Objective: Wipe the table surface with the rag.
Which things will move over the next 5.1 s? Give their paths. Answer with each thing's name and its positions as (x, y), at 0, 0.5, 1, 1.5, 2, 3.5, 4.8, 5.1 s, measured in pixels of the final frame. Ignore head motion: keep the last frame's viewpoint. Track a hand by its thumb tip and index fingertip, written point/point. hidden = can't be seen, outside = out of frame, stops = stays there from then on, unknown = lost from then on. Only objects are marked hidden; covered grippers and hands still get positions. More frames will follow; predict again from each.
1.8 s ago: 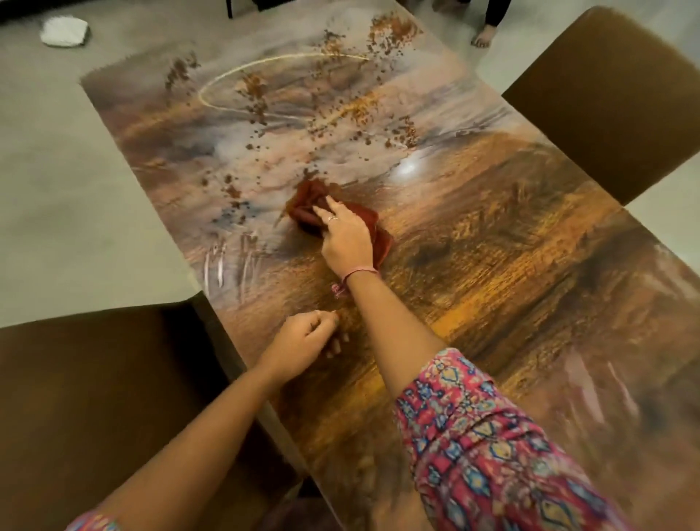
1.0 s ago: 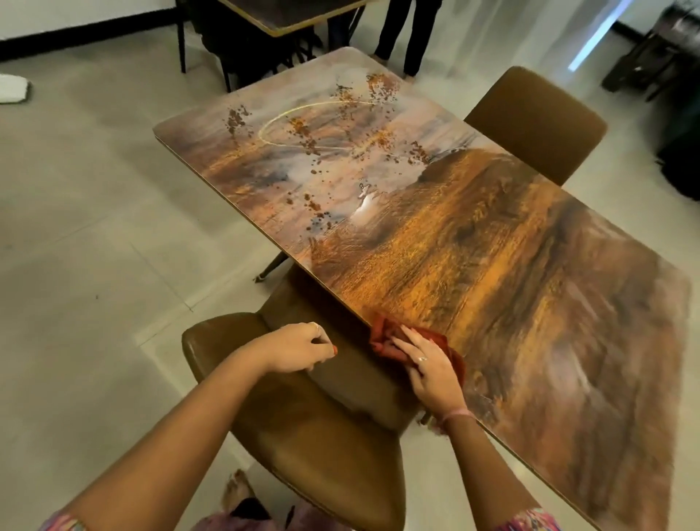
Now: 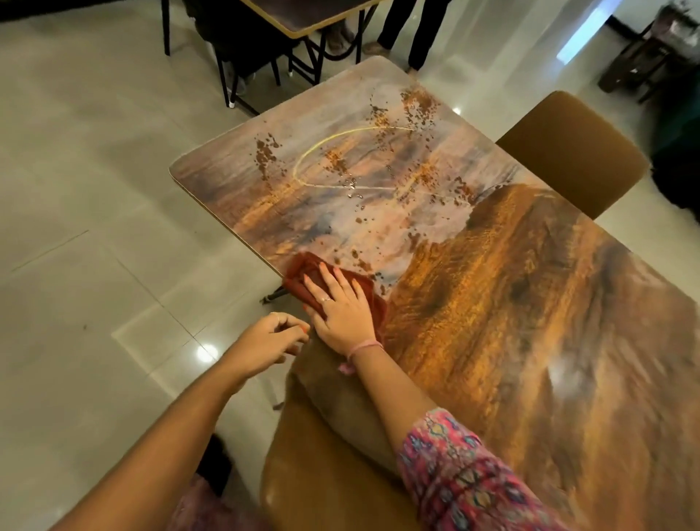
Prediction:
dark red rag: (334, 291) (362, 270) (265, 227) (384, 234) (389, 234) (293, 115) (348, 137) (317, 141)
left hand: (304, 324)/(308, 327) (231, 267)/(238, 272) (236, 254)/(240, 262) (218, 258)/(223, 265) (222, 254)/(224, 262) (183, 112)/(191, 119) (248, 116)/(255, 128) (257, 118)/(262, 128)
right hand: (307, 307)/(307, 278) (340, 274)/(350, 252) (237, 236)/(247, 214) (352, 226)/(372, 220) (373, 225)/(395, 217) (277, 118)/(287, 105) (334, 137)/(351, 128) (295, 146)/(312, 132)

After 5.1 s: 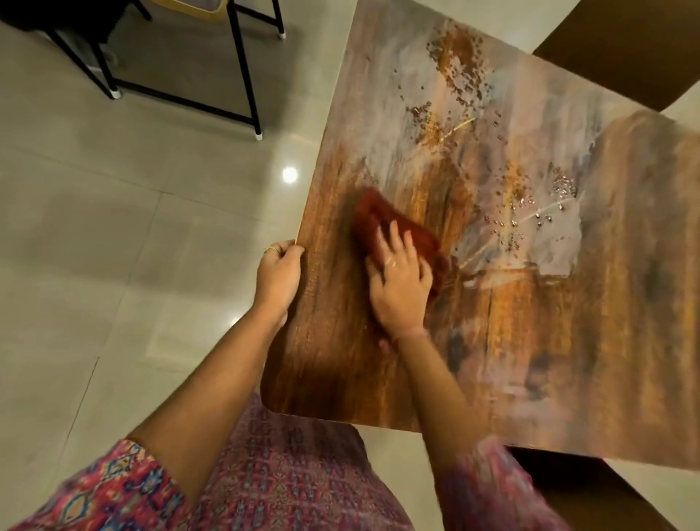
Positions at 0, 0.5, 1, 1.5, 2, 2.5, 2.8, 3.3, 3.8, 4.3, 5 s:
dark red rag: (398, 241) (511, 216) (505, 257) (471, 335) (564, 202) (628, 147) (459, 216) (625, 135) (447, 217) (638, 123) (574, 124)
left hand: (298, 245)/(307, 249) (312, 240)/(309, 218) (403, 228)/(420, 227) (455, 237)/(471, 238) (484, 260)/(506, 266) (518, 285)/(516, 296) (512, 289)/(503, 299) (510, 290)/(503, 301) (513, 297)/(505, 303) (511, 290)/(507, 300) (538, 178)/(538, 188)
right hand: (373, 263)/(381, 226) (494, 215)/(515, 197) (496, 293)/(486, 256) (473, 372)/(452, 335) (538, 217)/(546, 187) (610, 147)/(622, 130) (462, 243)/(443, 219) (609, 132)/(622, 113) (468, 235)/(437, 227) (617, 120)/(629, 106) (570, 140)/(565, 118)

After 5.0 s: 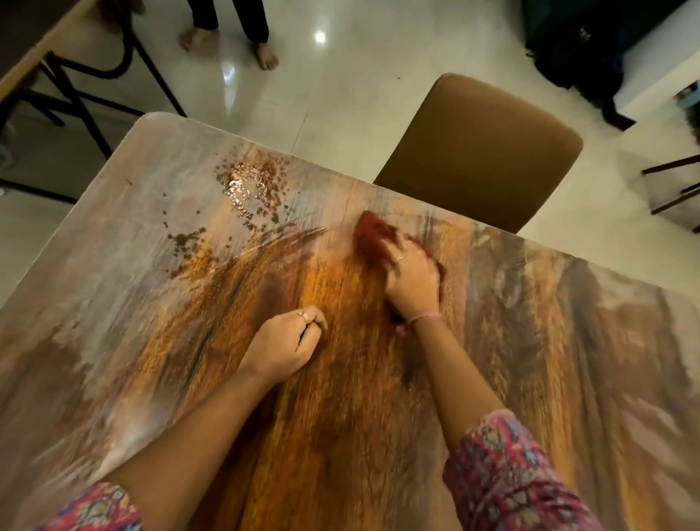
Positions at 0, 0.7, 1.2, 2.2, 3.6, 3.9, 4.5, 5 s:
dark red rag: (392, 247) (373, 226) (375, 226) (319, 258) (299, 194) (298, 190) (298, 175) (289, 168)
left hand: (316, 321)/(326, 330) (304, 309)/(317, 317) (304, 306)/(318, 314) (303, 309)/(318, 317) stops
right hand: (389, 264)/(382, 240) (387, 242)/(374, 220) (391, 244)/(379, 222) (319, 283)/(304, 260) (300, 214)/(291, 185) (291, 209)/(286, 185) (290, 197)/(294, 173) (276, 176)/(276, 152)

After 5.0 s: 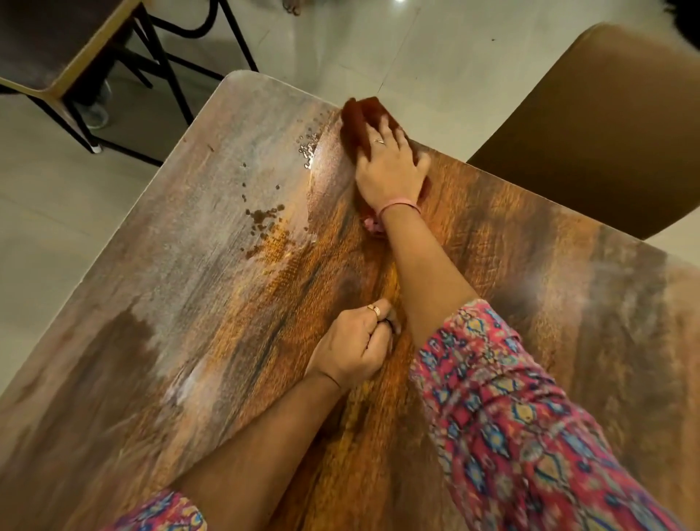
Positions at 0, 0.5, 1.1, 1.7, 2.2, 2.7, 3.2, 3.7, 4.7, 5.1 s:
dark red rag: (378, 142) (439, 148) (356, 186) (311, 176) (91, 431) (160, 225) (50, 338) outside (306, 489) (117, 362)
left hand: (385, 317)/(402, 334) (384, 318)/(400, 331) (326, 305)/(342, 319) (12, 294)/(18, 293) (9, 305)/(16, 298) (35, 316)/(70, 332) outside outside outside/(8, 442) (2, 321)/(32, 356)
right hand: (362, 151)/(365, 123) (427, 159)/(436, 125) (337, 206)/(336, 171) (304, 200)/(308, 160) (55, 501)/(55, 435) (140, 241)/(152, 204) (48, 374)/(40, 328) outside (289, 473)/(331, 449) (82, 356)/(125, 321)

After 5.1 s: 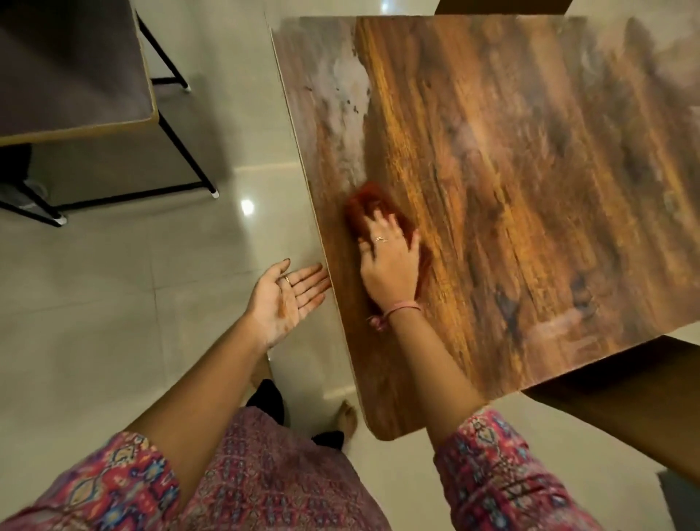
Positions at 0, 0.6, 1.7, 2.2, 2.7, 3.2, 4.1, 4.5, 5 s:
dark red rag: (385, 230) (358, 179) (325, 195) (306, 0) (324, 146) (378, 9) (370, 10) (342, 101) (305, 53)
left hand: (290, 263)/(323, 270) (288, 233)/(322, 251) (275, 144)/(298, 141) (272, 125)/(294, 126) (266, 55)/(282, 59) (271, 53)/(281, 57) (279, 55)/(281, 49) (279, 57)/(282, 54) (278, 59)/(288, 60)
right hand: (363, 240)/(366, 212) (353, 195)/(341, 164) (319, 215)/(301, 197) (296, 2)/outside (309, 167)/(307, 138) (360, 0)/outside (358, 13)/outside (331, 119)/(319, 97) (293, 69)/(280, 55)

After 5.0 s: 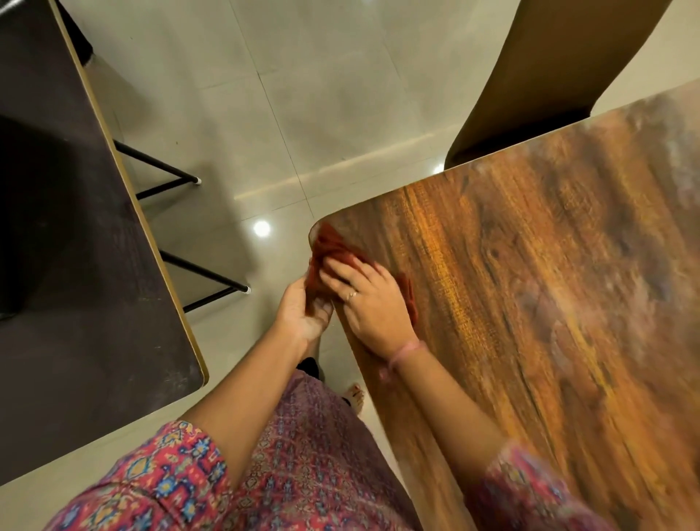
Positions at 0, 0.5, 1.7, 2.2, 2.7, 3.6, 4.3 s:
dark red rag: (352, 270) (342, 222) (349, 285) (393, 316) (462, 466) outside outside
left hand: (319, 267)/(331, 267) (320, 267)/(328, 263) (300, 313)/(333, 301) (337, 373)/(362, 357) (355, 421)/(380, 405) outside outside
right hand: (343, 298)/(324, 275) (327, 242)/(308, 217) (337, 309)/(311, 287) (385, 330)/(359, 305) (459, 497)/(429, 470) outside outside

